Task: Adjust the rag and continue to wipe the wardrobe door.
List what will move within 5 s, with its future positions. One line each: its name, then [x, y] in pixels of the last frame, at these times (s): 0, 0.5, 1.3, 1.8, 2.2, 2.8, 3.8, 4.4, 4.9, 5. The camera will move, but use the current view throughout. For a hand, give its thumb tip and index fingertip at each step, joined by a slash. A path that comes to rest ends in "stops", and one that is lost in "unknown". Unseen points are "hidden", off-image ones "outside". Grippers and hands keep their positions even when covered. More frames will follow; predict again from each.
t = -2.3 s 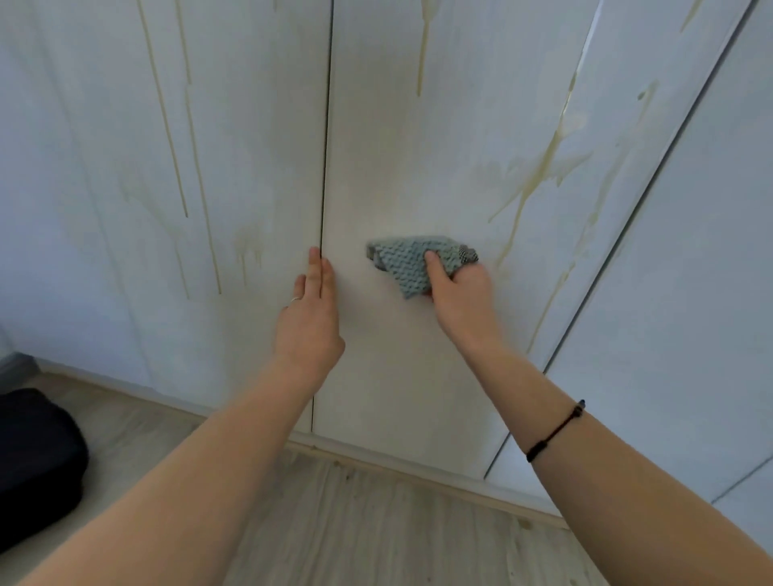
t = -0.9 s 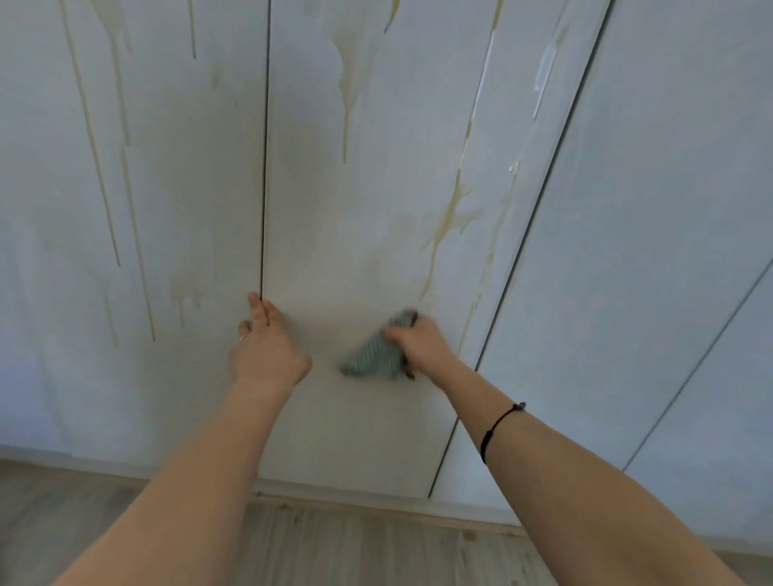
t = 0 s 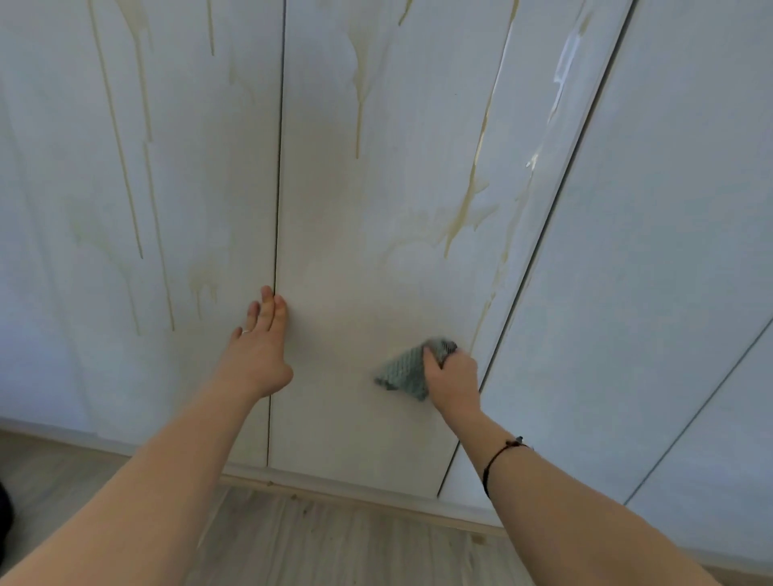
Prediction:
gray-green textured rag: [411, 369] [389, 325] [447, 422] [441, 375] [445, 304] [439, 476] [443, 348] [432, 269] [463, 275] [407, 276]
left hand: [274, 363]/[277, 297] [276, 364]/[276, 296] [260, 352]/[275, 292] [269, 361]/[278, 296] [266, 360]/[278, 296] [264, 362]/[276, 298] [274, 314]/[277, 268] [383, 239]/[394, 231] [383, 209]/[361, 229] [380, 210]/[358, 227]
right hand: [428, 345]/[433, 374] [406, 303]/[409, 335] [459, 413]/[453, 408] [455, 368]/[450, 362] [462, 290]/[457, 292] [434, 459]/[443, 463] [460, 326]/[463, 352] [424, 257]/[428, 279] [470, 265]/[473, 273] [408, 268]/[417, 273]

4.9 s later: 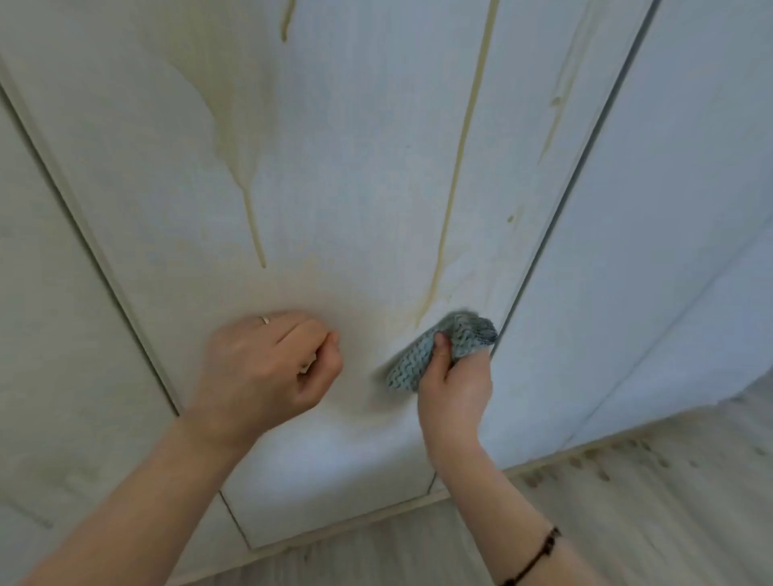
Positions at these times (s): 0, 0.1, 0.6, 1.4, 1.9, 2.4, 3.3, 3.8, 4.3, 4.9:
gray-green textured rag: [437, 343] [371, 367] [454, 320] [457, 301] [430, 263] [409, 303] [514, 131] [511, 90] outside outside
left hand: [325, 322]/[301, 356] [323, 326]/[298, 359] [321, 338]/[293, 366] [6, 245]/outside outside outside outside outside [46, 191]/outside outside
right hand: [444, 332]/[447, 333] [372, 361]/[380, 353] [424, 333]/[434, 338] [444, 296]/[471, 305] [406, 279]/[426, 277] [383, 313]/[395, 308] [475, 135]/[496, 155] [465, 80]/[487, 129] outside outside

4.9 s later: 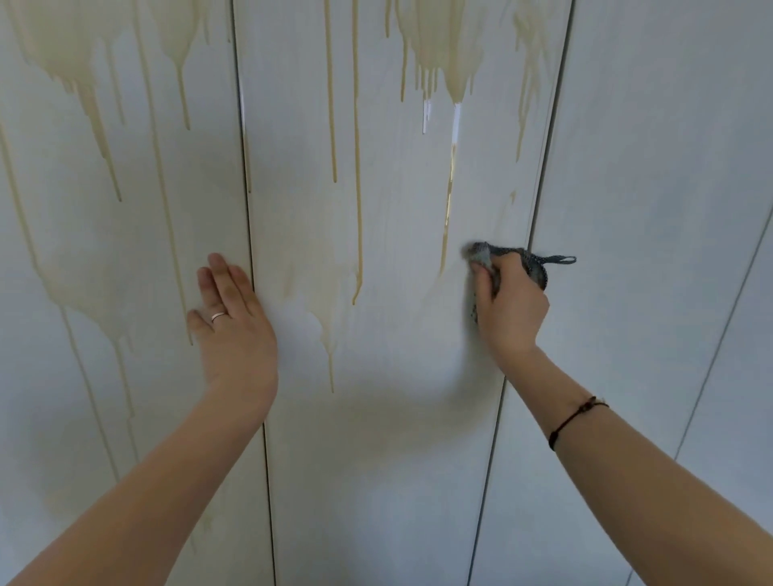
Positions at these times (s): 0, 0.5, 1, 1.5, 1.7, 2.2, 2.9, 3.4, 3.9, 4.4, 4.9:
gray-green textured rag: [498, 259] [492, 222] [445, 283] [371, 443] [407, 307] [379, 339] [352, 327] [322, 295] [276, 405] [286, 348] [276, 279]
left hand: [238, 336]/[215, 275] [239, 332]/[214, 272] [235, 329]/[219, 273] [231, 328]/[221, 275] [234, 330]/[223, 272] [223, 331]/[220, 275] [219, 327]/[218, 275] [257, 346]/[226, 272] [243, 341]/[229, 274] [234, 328]/[229, 273] [236, 325]/[223, 276]
right hand: [479, 262]/[489, 276] [481, 223]/[486, 232] [428, 298]/[427, 290] [381, 449]/[375, 453] [396, 317]/[401, 315] [368, 349]/[369, 349] [341, 330]/[342, 333] [312, 305]/[311, 302] [280, 415]/[273, 417] [274, 362]/[268, 365] [261, 297]/[255, 279]

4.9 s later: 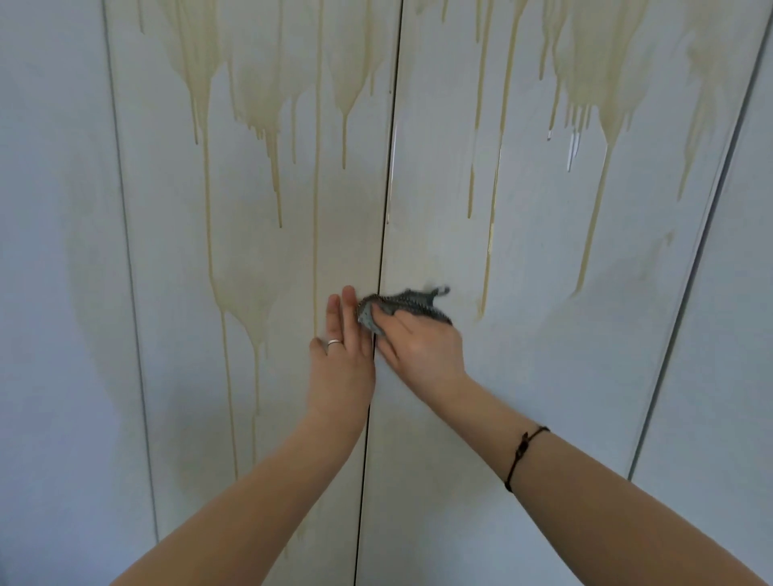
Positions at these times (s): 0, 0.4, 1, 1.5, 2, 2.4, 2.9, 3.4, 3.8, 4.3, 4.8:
gray-green textured rag: [399, 306] [406, 185] [412, 333] [515, 157] [484, 287] [614, 249] [469, 211] [547, 200] [694, 224] [417, 176] [655, 176]
left hand: [357, 345]/[354, 298] [346, 348]/[349, 299] [358, 355]/[357, 299] [357, 302]/[352, 255] [379, 301]/[358, 267] [355, 291]/[361, 280] [359, 273]/[363, 269] [350, 287]/[355, 270] [350, 281]/[358, 273] [360, 270]/[366, 268] [352, 278]/[358, 272]
right hand: [383, 322]/[380, 303] [394, 206]/[395, 191] [397, 348]/[394, 336] [483, 159]/[508, 173] [463, 308]/[479, 319] [591, 254]/[607, 274] [426, 220]/[438, 239] [506, 219]/[525, 236] [659, 221]/[652, 249] [383, 207]/[399, 215] [618, 190]/[626, 213]

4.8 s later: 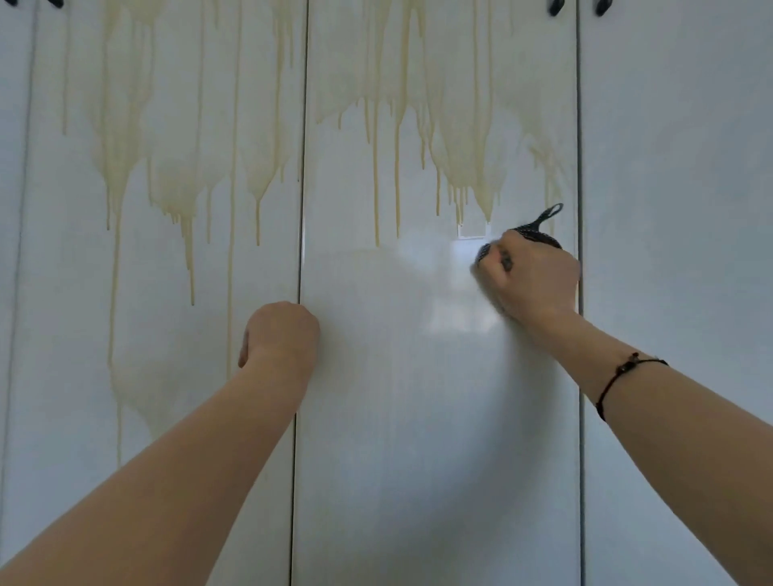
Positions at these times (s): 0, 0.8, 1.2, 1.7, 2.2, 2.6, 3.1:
gray-green textured rag: [528, 238] [321, 216] [316, 230] [354, 196] [365, 219] [355, 105] [352, 208]
left hand: [268, 351]/[277, 345] [271, 363]/[278, 339] [273, 347]/[284, 336] [270, 343]/[261, 334] [246, 194]/[255, 201] [283, 243]/[267, 198] [277, 250]/[268, 211]
right hand: [502, 251]/[514, 270] [294, 235]/[309, 246] [288, 255]/[298, 265] [330, 215]/[342, 226] [353, 251]/[366, 254] [327, 118]/[339, 132] [333, 230]/[352, 240]

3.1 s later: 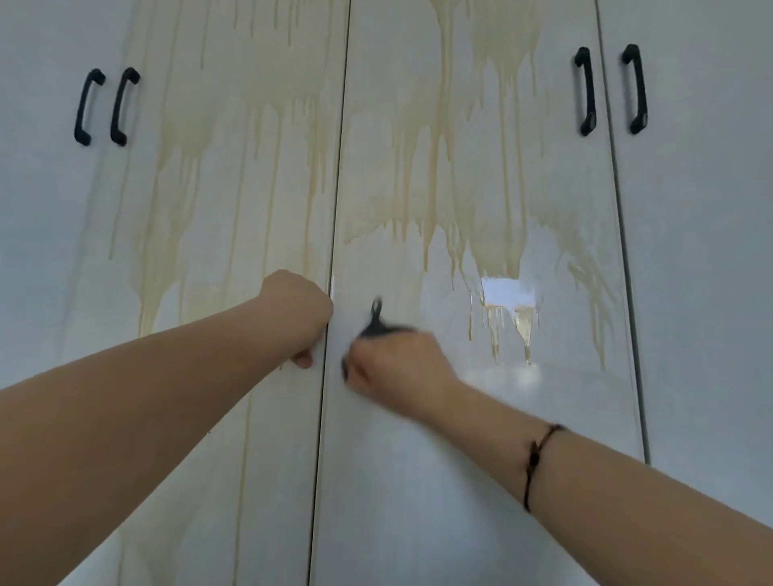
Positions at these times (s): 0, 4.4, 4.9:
gray-green textured rag: [379, 330] hidden [561, 196]

